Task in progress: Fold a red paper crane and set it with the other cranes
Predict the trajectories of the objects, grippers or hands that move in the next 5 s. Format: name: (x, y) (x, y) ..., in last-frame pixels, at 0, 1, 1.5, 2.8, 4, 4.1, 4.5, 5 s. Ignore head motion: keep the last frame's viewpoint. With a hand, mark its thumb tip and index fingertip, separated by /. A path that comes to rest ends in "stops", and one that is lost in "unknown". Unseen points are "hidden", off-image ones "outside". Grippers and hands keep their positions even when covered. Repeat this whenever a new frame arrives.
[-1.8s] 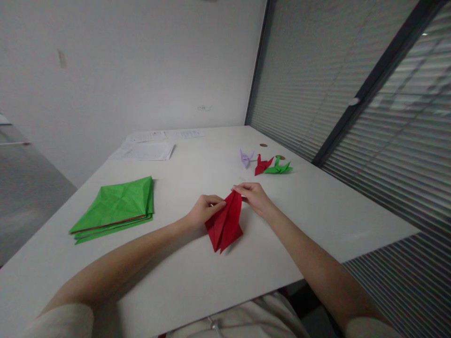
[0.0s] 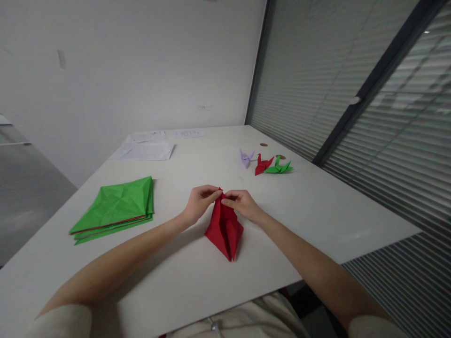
partly folded red origami paper: (224, 228) (224, 233) (226, 234) (229, 235) stops

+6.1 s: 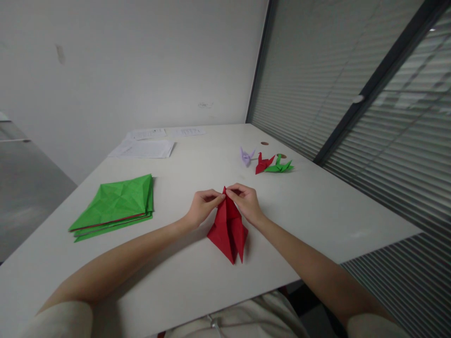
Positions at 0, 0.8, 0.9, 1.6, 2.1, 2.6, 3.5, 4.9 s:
partly folded red origami paper: (228, 229) (226, 235) (226, 236) stops

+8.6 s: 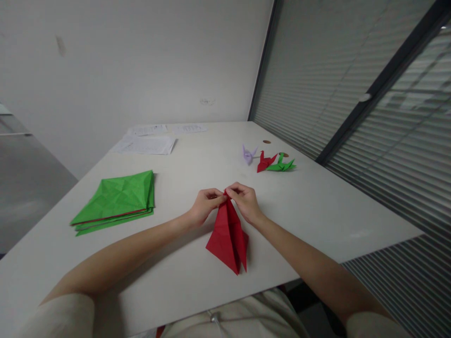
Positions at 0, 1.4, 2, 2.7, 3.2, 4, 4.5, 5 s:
partly folded red origami paper: (228, 237) (220, 232) (220, 224) (237, 220) (236, 219) (229, 213) stops
left hand: (229, 197)/(226, 200) (229, 195)/(229, 199) (223, 193)/(225, 186) (234, 224)/(239, 213) (231, 222)/(237, 212) (227, 216)/(225, 196) (226, 217)/(226, 195) (223, 210)/(226, 199)
right hand: (226, 190)/(226, 193) (227, 188)/(227, 191) (227, 189)/(229, 190) (233, 191)/(231, 189) (234, 203)/(230, 205) (229, 200)/(224, 194) stops

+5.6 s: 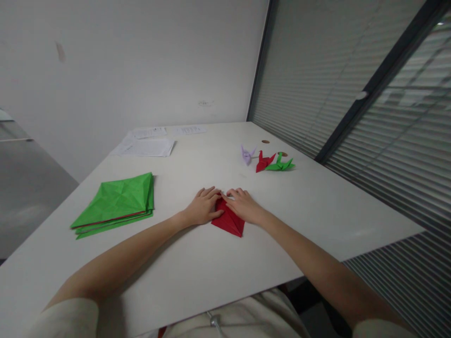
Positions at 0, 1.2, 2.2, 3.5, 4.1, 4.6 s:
partly folded red origami paper: (228, 214) (227, 207) stops
left hand: (223, 212)/(224, 197) (223, 209)/(226, 204) (225, 215)/(227, 212) (224, 212)/(224, 212) (223, 211)/(228, 206) (223, 210)/(229, 207)
right hand: (227, 204)/(222, 198) (230, 210)/(227, 204) (232, 210)/(229, 204) (240, 209)/(244, 203) (238, 204)/(239, 203) (243, 199)/(245, 201)

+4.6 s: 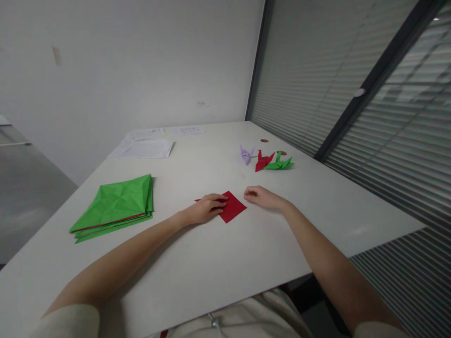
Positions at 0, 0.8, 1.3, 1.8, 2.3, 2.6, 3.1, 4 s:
partly folded red origami paper: (227, 206) (227, 206) (228, 209) (226, 208) (223, 217) (226, 224) (224, 229) (228, 237)
left hand: (223, 211)/(229, 208) (222, 209)/(229, 206) (220, 210)/(230, 211) (219, 203)/(214, 189) (223, 192)/(223, 200) (223, 192)/(226, 197) (224, 195)/(224, 198) (225, 198)/(223, 202)
right hand: (242, 199)/(244, 201) (239, 203)/(241, 203) (231, 199)/(223, 198) (230, 205)/(231, 199) (224, 202)/(228, 205) (224, 200)/(226, 205) (221, 201)/(226, 210) (223, 204)/(234, 212)

